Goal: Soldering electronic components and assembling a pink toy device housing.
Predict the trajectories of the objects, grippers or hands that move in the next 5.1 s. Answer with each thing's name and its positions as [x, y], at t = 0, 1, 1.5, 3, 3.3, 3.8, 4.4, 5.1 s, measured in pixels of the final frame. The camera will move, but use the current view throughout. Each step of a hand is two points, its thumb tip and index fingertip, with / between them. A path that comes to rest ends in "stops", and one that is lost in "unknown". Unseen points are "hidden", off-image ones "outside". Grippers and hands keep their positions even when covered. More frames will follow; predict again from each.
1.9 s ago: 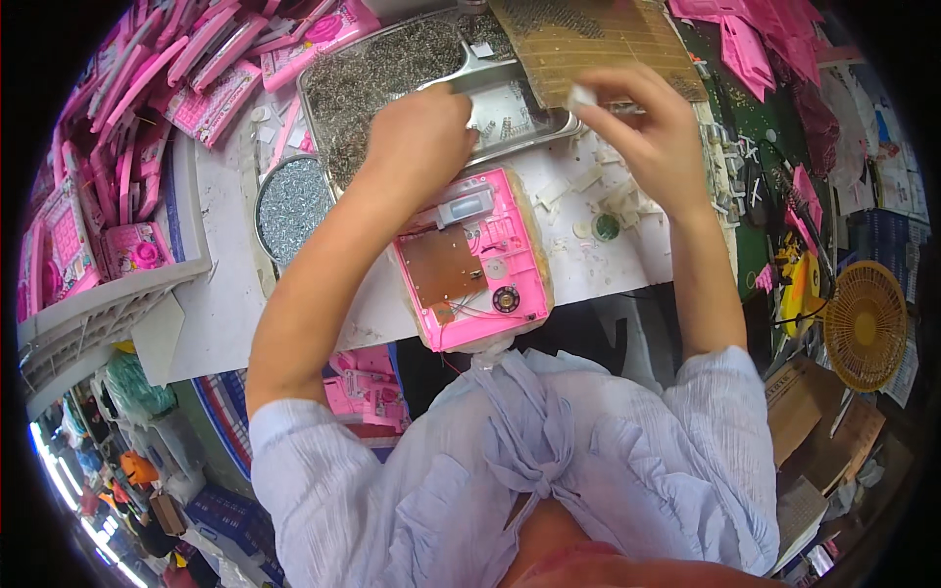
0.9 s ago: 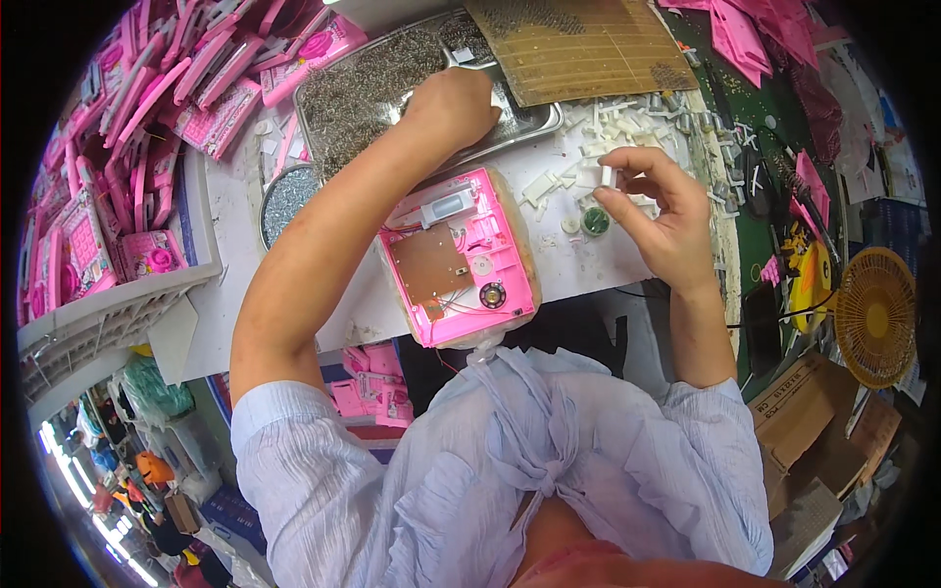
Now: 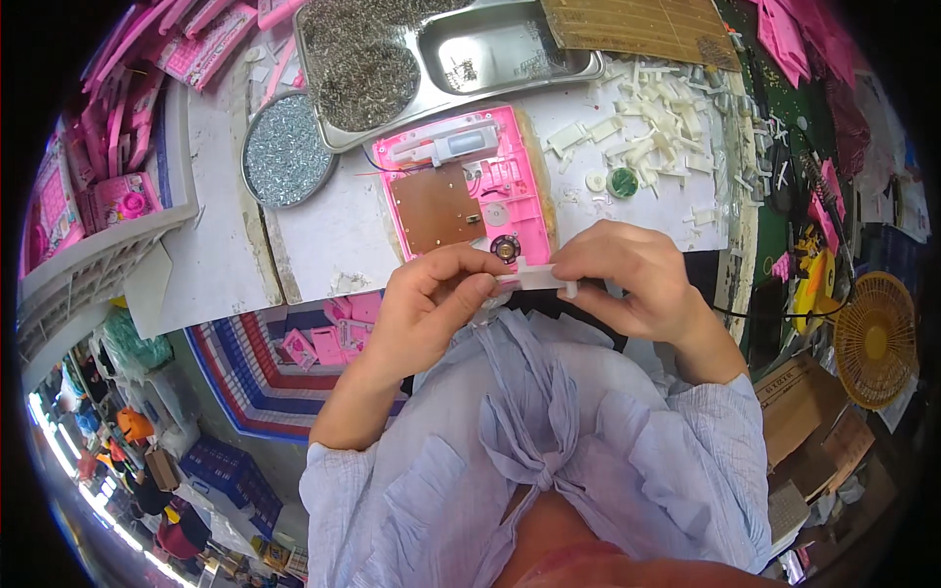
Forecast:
white plastic latch piece: [541, 278] [578, 231] [516, 214] stops
left hand: [488, 283]/[502, 273] [468, 221]/[464, 211] [466, 230]/[457, 217] [469, 252]/[472, 240] [480, 232]/[482, 214] [593, 181]/[601, 181] [650, 247]/[671, 256] [458, 119]/[485, 69]
right hand: [565, 289]/[560, 269] [594, 244]/[596, 213] [552, 237]/[537, 208] [726, 123]/[738, 120] [719, 125]/[728, 113] [614, 219]/[602, 185] [636, 236]/[633, 196] [545, 208]/[538, 156]

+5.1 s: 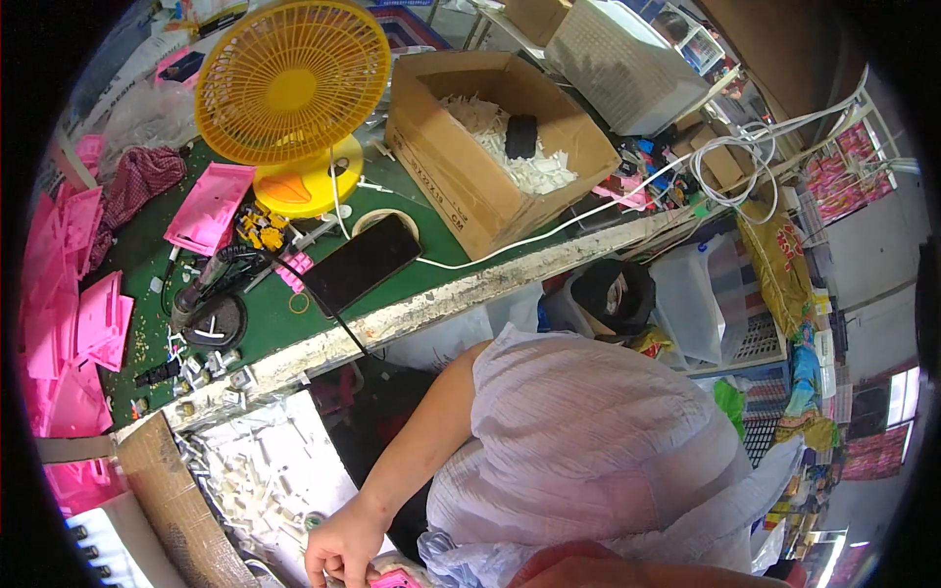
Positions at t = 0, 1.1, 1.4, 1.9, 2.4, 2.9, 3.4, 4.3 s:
small silver motor: hidden [354, 538] [353, 539] [351, 540] [300, 504] [312, 518] outside outside
left hand: outside [174, 531]/[168, 523] [173, 525]/[171, 520] [170, 523]/[167, 525] [157, 530]/[151, 533] outside outside outside
right hand: outside [372, 543]/[342, 551] [370, 544]/[340, 552] [367, 543]/[338, 551] [318, 504]/[286, 509] [313, 507]/[298, 520] outside outside

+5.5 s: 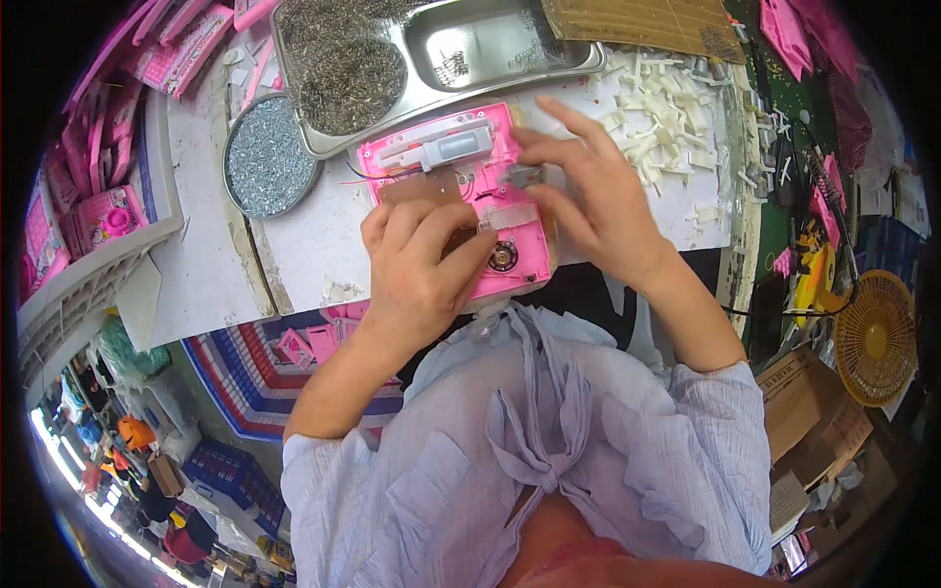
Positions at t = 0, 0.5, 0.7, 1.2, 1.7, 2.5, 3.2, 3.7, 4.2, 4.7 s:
black soldering iron: [849, 225] [849, 225] [849, 225] [849, 225] [849, 225] [849, 225] [849, 225] [790, 223] [649, 228] [635, 216]
left hand: [479, 259]/[490, 240] [421, 221]/[415, 214] [422, 226]/[418, 214] [406, 222]/[403, 210] [400, 230]/[399, 218] [470, 189]/[468, 164] [447, 176]/[449, 173] [466, 188]/[460, 179] [488, 182]/[483, 173] [487, 184]/[482, 170]
right hand: [533, 189]/[527, 157] [517, 185]/[509, 157] [523, 175]/[515, 152] [424, 193]/[393, 188] [429, 185]/[418, 172] [488, 177]/[482, 164] [801, 207]/[807, 195] [849, 305]/[850, 294] [612, 237]/[621, 212] [600, 234]/[611, 207]

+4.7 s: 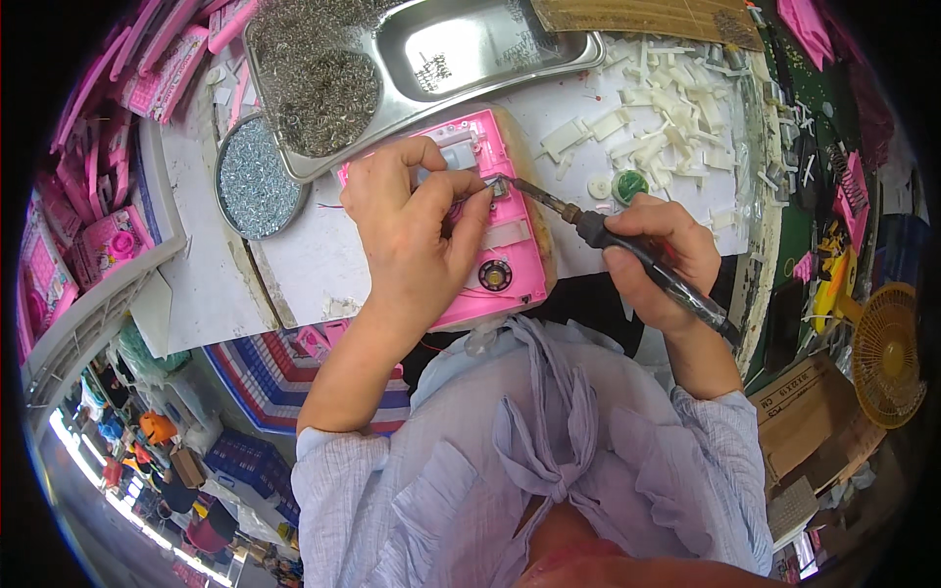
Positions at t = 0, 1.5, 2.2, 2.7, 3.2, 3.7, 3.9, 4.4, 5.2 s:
black soldering iron: [629, 250] [613, 263] [644, 263] [647, 267] [640, 269] [626, 281] [622, 279] [618, 278] [645, 274]
left hand: [478, 198]/[470, 184] [479, 196]/[471, 186] [480, 198]/[472, 188] [477, 199]/[472, 189] [477, 202]/[472, 189] [488, 211]/[483, 201] stops
right hand: [599, 252]/[611, 223] [583, 261]/[600, 240] [611, 260]/[631, 235] [613, 265]/[634, 241] [608, 268]/[626, 246] [598, 281]/[611, 258] [594, 280]/[606, 260] [593, 281]/[603, 254] [614, 276]/[632, 251]

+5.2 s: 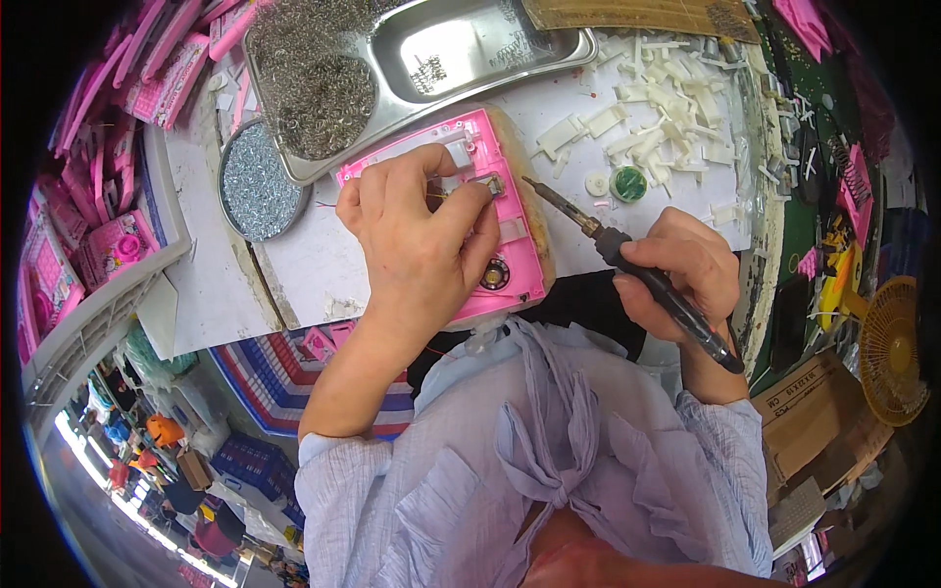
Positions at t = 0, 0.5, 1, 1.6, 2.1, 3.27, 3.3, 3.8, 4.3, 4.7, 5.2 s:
black soldering iron: [641, 268] [646, 267] [590, 204] [467, 158] [462, 157] [597, 227] [592, 230] [551, 252] [551, 251] [554, 253] [567, 254]
left hand: [484, 212]/[481, 198] [452, 217]/[409, 169] [399, 200]/[393, 194] [420, 197]/[414, 183] [417, 193]/[414, 179] [427, 201]/[414, 202] [428, 201]/[415, 204] [425, 201]/[413, 203] [420, 194]/[409, 197] stops
right hand: [612, 272]/[629, 246] [617, 267]/[635, 239] [551, 249]/[562, 171] [432, 192]/[400, 113] [433, 189]/[395, 118] [556, 231]/[567, 186] [559, 238]/[568, 196] [526, 248]/[523, 227] [520, 249]/[516, 227] [527, 252]/[521, 231] [540, 254]/[533, 231]

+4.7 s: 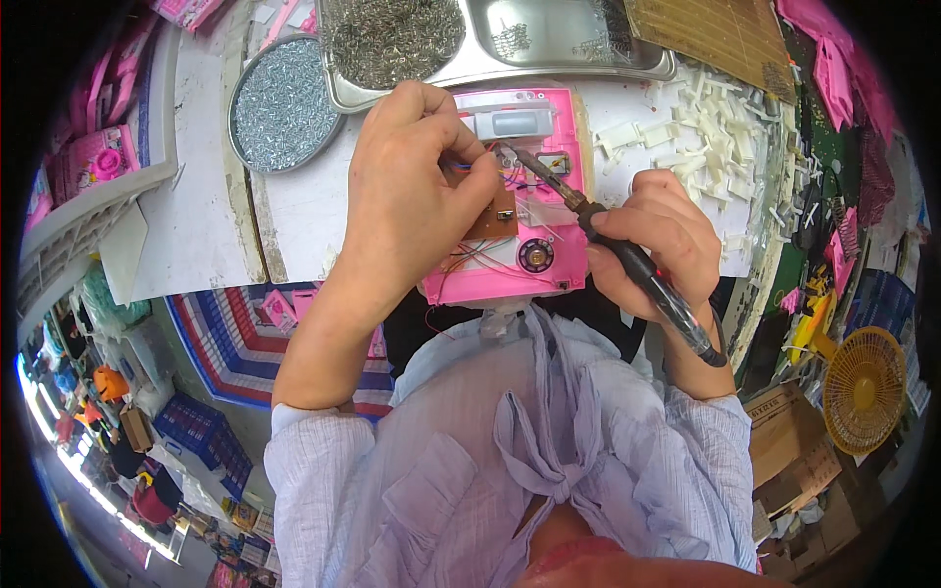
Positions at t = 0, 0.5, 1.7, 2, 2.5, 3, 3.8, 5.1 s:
black soldering iron: [617, 244] [628, 247] [618, 237] [633, 246] [637, 246] [688, 234] [698, 272] [667, 308]
left hand: [472, 157]/[460, 157] [473, 155]/[462, 154] [480, 158]/[466, 152] [479, 157]/[464, 151] [479, 156]/[467, 150] [529, 225]/[543, 214] [523, 239]/[526, 225] [520, 243]/[530, 228]
right hand: [581, 238]/[599, 215] [592, 242]/[608, 218] [582, 232]/[597, 202] [595, 241]/[612, 213] [598, 241]/[621, 212] [645, 253]/[680, 209] [668, 279]/[690, 241] [642, 311]/[653, 289]

